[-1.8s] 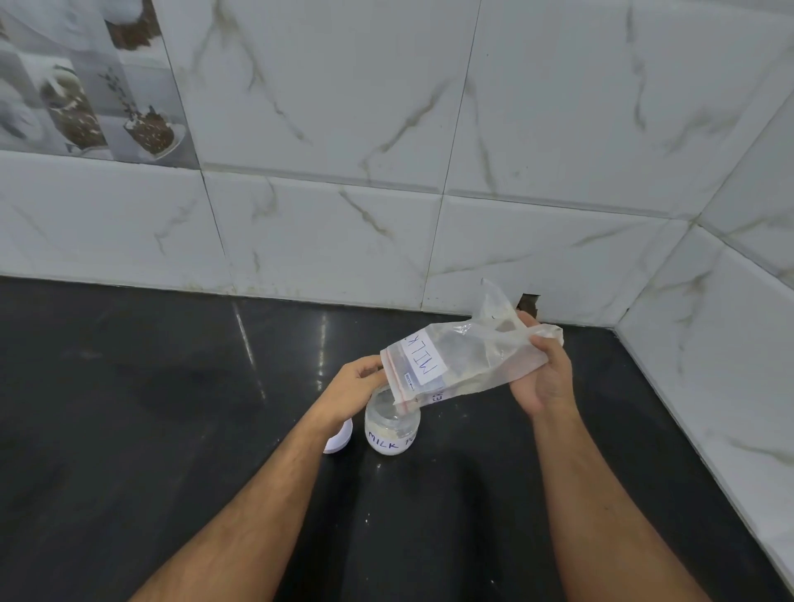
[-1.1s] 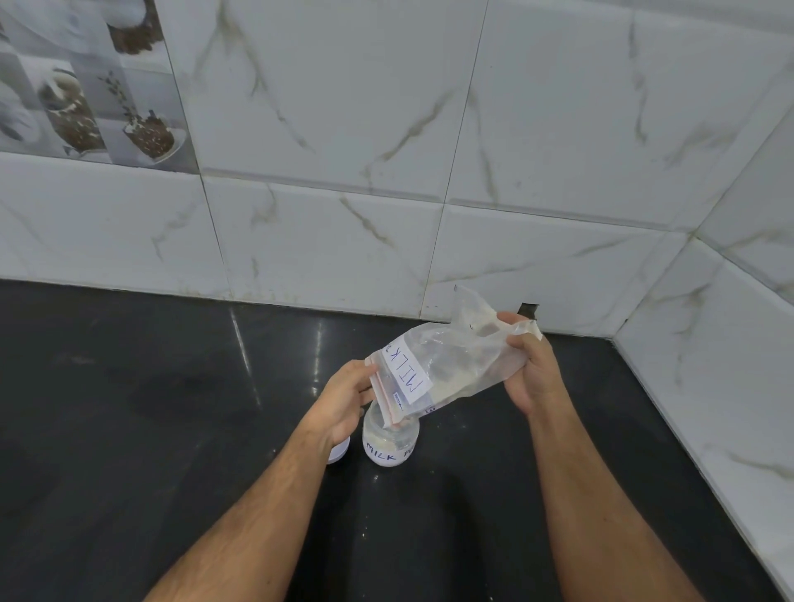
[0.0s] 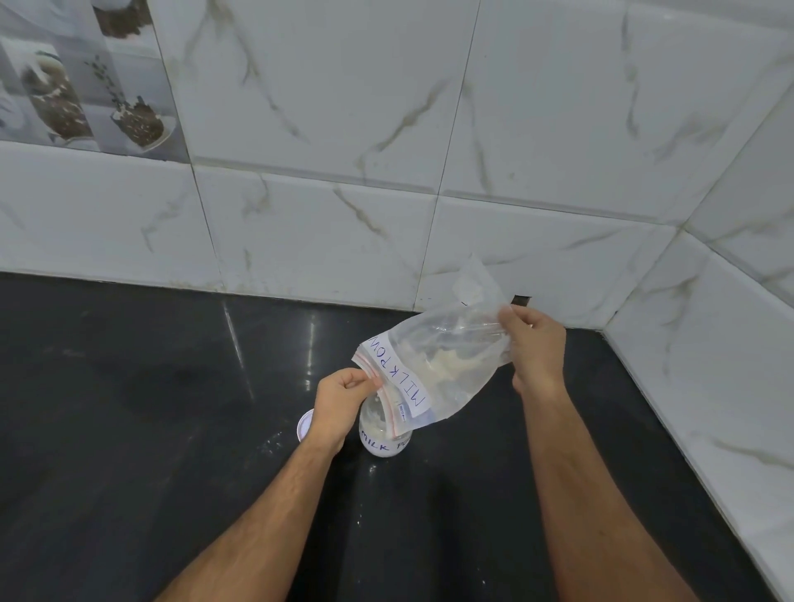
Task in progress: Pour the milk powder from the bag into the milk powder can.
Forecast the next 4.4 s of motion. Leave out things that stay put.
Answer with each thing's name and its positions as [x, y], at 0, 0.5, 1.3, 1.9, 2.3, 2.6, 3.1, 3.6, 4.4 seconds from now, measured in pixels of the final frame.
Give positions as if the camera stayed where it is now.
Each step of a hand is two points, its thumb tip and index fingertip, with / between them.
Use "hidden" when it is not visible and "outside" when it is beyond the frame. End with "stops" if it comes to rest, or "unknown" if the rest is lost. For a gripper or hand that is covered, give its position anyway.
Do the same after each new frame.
clear zip bag labeled milk powder: [437, 351] [437, 355] [427, 353] [411, 346] [408, 345] [410, 345] [404, 349] [406, 350] [430, 353]
left hand: [380, 382]/[382, 381] [377, 385]/[380, 383] [373, 393]/[382, 394] [371, 391]/[381, 390] [372, 392]/[382, 392] [372, 393]/[382, 392] [374, 395]/[383, 393] [375, 395]/[384, 397] [385, 389]/[382, 405]
right hand: [500, 312]/[494, 309] [512, 307]/[503, 306] [482, 288]/[469, 289] [456, 282]/[443, 285] [450, 283]/[437, 285] [451, 284]/[439, 287] [439, 290]/[428, 292] [442, 294]/[429, 297] [449, 367]/[460, 357]

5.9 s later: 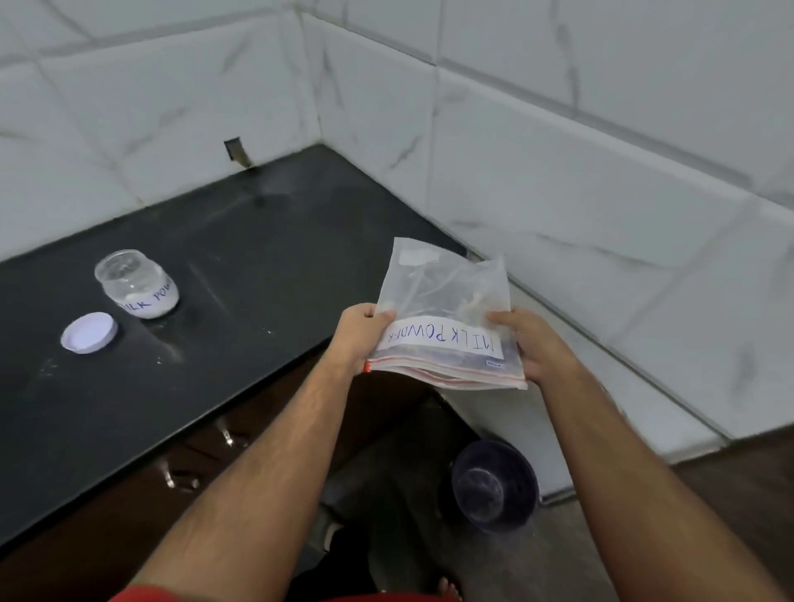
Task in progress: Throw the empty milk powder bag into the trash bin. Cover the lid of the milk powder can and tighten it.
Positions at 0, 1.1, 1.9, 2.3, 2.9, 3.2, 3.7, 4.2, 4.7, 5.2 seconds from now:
clear zip bag labeled milk powder: [447, 317] [499, 499] [489, 494] [489, 496] [482, 477] hidden hidden hidden hidden hidden
clear milk powder jar: [139, 285] [139, 285] [139, 285] [139, 285] [139, 285] [139, 285] [139, 285] [139, 285] [134, 284] [90, 321]
left hand: [391, 314]/[391, 324] [475, 486]/[472, 484] [486, 510]/[485, 493] [470, 518]/[472, 506] [466, 489]/[472, 479] [438, 448]/[438, 432] [241, 323]/[240, 308] [77, 318]/[77, 305] [130, 312]/[117, 282] [124, 327]/[77, 310]
right hand: [483, 323]/[479, 316] [521, 522]/[536, 519] [517, 501]/[516, 496] [493, 542]/[501, 517] [493, 495]/[494, 489] [472, 450]/[472, 442] [286, 326]/[286, 304] [156, 293]/[167, 264] [169, 293]/[149, 270] [145, 314]/[121, 311]

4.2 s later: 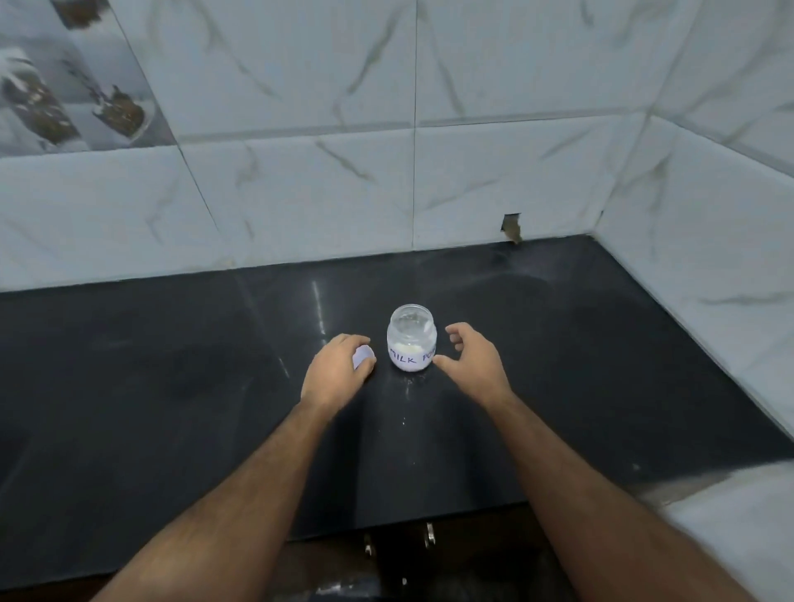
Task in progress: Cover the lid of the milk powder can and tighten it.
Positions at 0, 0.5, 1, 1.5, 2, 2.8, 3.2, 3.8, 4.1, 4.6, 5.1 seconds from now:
clear milk powder jar: [412, 339] [409, 338] [377, 369] [328, 387] [355, 371] [390, 361] stops
round pale lavender lid: [363, 357] [363, 357] [363, 357] [348, 357] [378, 338] [386, 337] stops
left hand: [368, 358]/[366, 342] [398, 362]/[395, 328] [401, 385]/[368, 348] [352, 399]/[315, 362] [374, 387]/[347, 347] [409, 367]/[388, 332] [408, 371]/[379, 337] stops
right hand: [435, 361]/[448, 333] [432, 356]/[422, 326] [408, 369]/[390, 357] [361, 350]/[372, 351] [403, 326]/[395, 329] [400, 352]/[389, 346] [390, 361]/[372, 325] [360, 351]/[401, 330] [395, 356]/[382, 331] stops

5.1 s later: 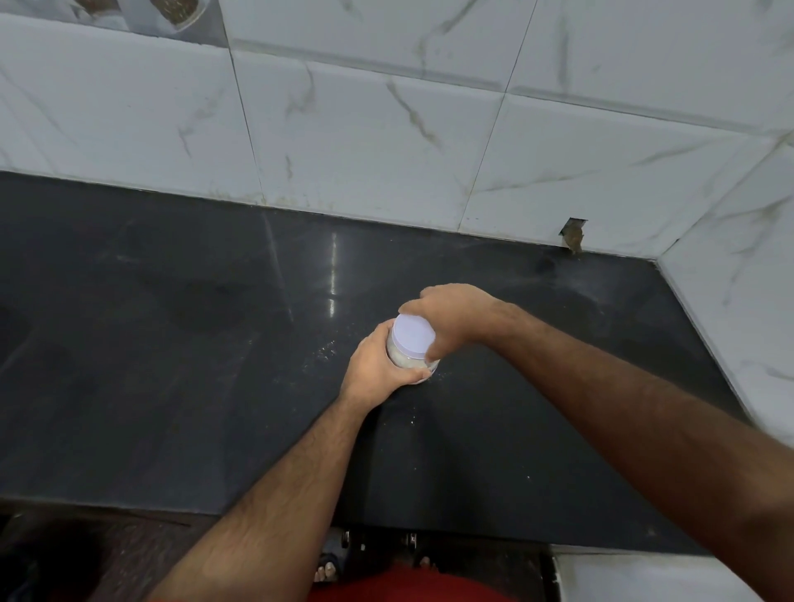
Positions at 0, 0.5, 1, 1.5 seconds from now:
clear milk powder jar: [411, 356] [413, 355] [414, 357] [442, 320]
round pale lavender lid: [413, 334] [413, 333] [419, 332] [446, 294]
left hand: [431, 373]/[404, 324] [433, 373]/[408, 324] [401, 376]/[390, 336] [420, 322]/[423, 307]
right hand: [427, 354]/[407, 319] [419, 354]/[411, 317] [440, 373]/[432, 325] [461, 331]/[461, 300]

